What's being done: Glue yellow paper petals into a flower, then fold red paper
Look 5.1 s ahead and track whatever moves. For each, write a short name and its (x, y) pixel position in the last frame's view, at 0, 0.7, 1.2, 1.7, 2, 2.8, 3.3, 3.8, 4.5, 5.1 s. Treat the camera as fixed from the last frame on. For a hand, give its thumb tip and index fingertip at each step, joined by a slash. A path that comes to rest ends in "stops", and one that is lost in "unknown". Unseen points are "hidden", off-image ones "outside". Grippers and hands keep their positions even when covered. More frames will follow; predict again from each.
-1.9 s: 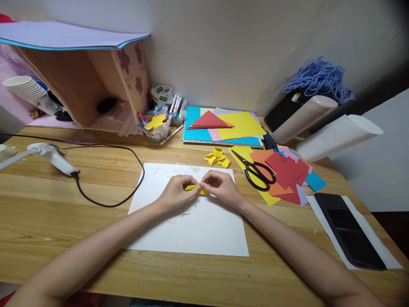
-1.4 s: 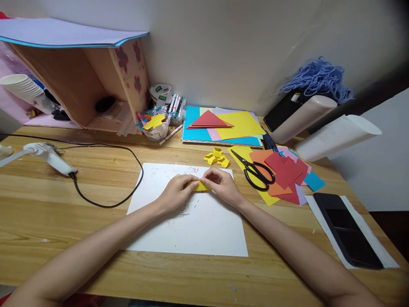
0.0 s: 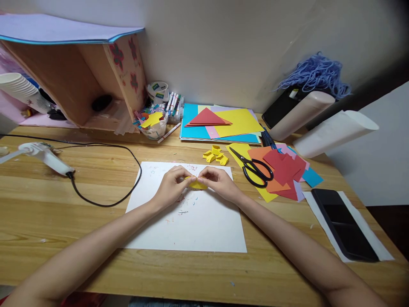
folded yellow paper petal: (198, 184) (198, 186) (197, 185) (195, 185) (196, 183) (199, 188) (199, 191) (198, 189) (191, 175) (191, 176)
left hand: (195, 178)/(193, 183) (197, 182)/(196, 183) (196, 180)/(195, 182) (194, 177)/(193, 183) (195, 179)/(195, 183) (198, 183)/(197, 187) (199, 185)/(199, 190) (198, 182)/(197, 187) (196, 177)/(194, 174) (195, 179)/(191, 171)

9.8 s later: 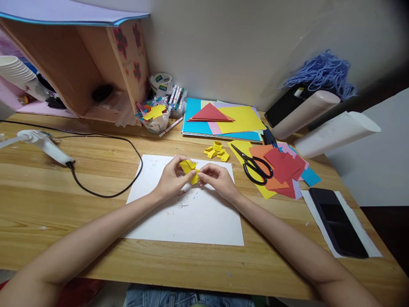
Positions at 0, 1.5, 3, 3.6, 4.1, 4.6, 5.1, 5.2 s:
folded yellow paper petal: (190, 171) (198, 176) stops
left hand: (196, 171)/(191, 165) (197, 170)/(195, 174) (198, 175)/(197, 175) (197, 173)/(196, 175) (198, 174)/(196, 178) stops

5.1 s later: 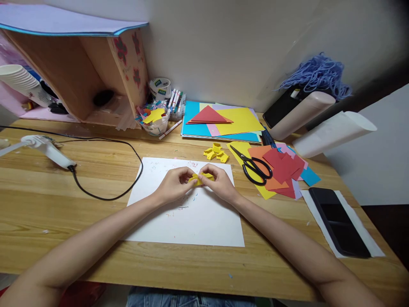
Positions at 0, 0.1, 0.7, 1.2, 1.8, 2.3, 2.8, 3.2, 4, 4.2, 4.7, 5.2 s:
folded yellow paper petal: (200, 179) (199, 179) (197, 179) (200, 183) (198, 186) (199, 185) (199, 184) (200, 181) (196, 170) (198, 173) (198, 182) (198, 185)
left hand: (197, 180)/(196, 181) (197, 179)/(197, 180) (196, 173)/(196, 178) (197, 179)/(196, 181) (196, 182)/(194, 186) (195, 181)/(195, 184) (197, 179)/(193, 184) (195, 180)/(193, 182) (189, 170)/(186, 172) (193, 174)/(190, 175) (198, 175)/(199, 181) (197, 175)/(198, 181)
right hand: (200, 176)/(200, 177) (199, 176)/(200, 177) (200, 176)/(201, 176) (200, 178)/(200, 179) (198, 182)/(199, 183) (199, 180)/(201, 181) (200, 179)/(201, 181) (200, 178)/(200, 179) (203, 171)/(202, 170) (204, 169)/(205, 172) (201, 173)/(200, 173) (203, 177)/(195, 173)

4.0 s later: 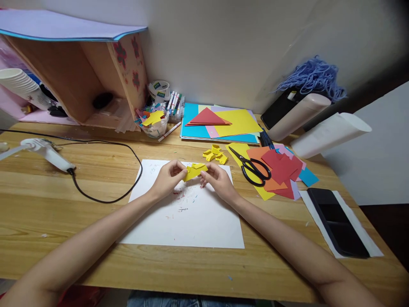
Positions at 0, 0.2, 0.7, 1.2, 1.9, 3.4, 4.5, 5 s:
folded yellow paper petal: (195, 171) (197, 175) (197, 184) (197, 186) (197, 182) (197, 185) (196, 171) (197, 173)
left hand: (188, 171)/(185, 174) (193, 175)/(190, 176) (197, 176)/(198, 183) (196, 177)/(197, 183) (196, 176)/(196, 179) (199, 180)/(194, 185) (198, 174)/(197, 175) (196, 174)/(198, 174)

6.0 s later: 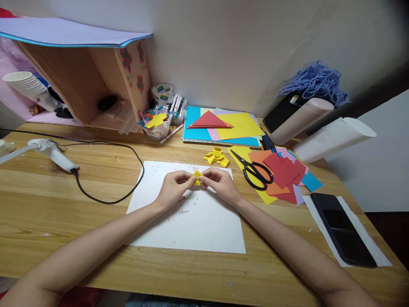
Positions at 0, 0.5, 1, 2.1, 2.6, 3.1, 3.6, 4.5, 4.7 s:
folded yellow paper petal: (197, 178) (198, 183) (198, 184) (197, 183) (198, 185) (199, 185) (199, 187) (199, 176) (196, 174)
left hand: (197, 178)/(198, 181) (199, 181)/(197, 187) (197, 183)/(194, 188) (196, 180)/(194, 185) (202, 185)/(198, 188) (201, 186)/(198, 188) (201, 185)/(199, 189) (195, 177)/(192, 170) (192, 173)/(193, 173)
right hand: (202, 179)/(199, 180) (201, 181)/(200, 180) (199, 182)/(201, 187) (199, 185)/(201, 194) (200, 185)/(205, 196) (202, 182)/(207, 196) (202, 184)/(211, 193) (205, 173)/(206, 186) (203, 176)/(203, 188)

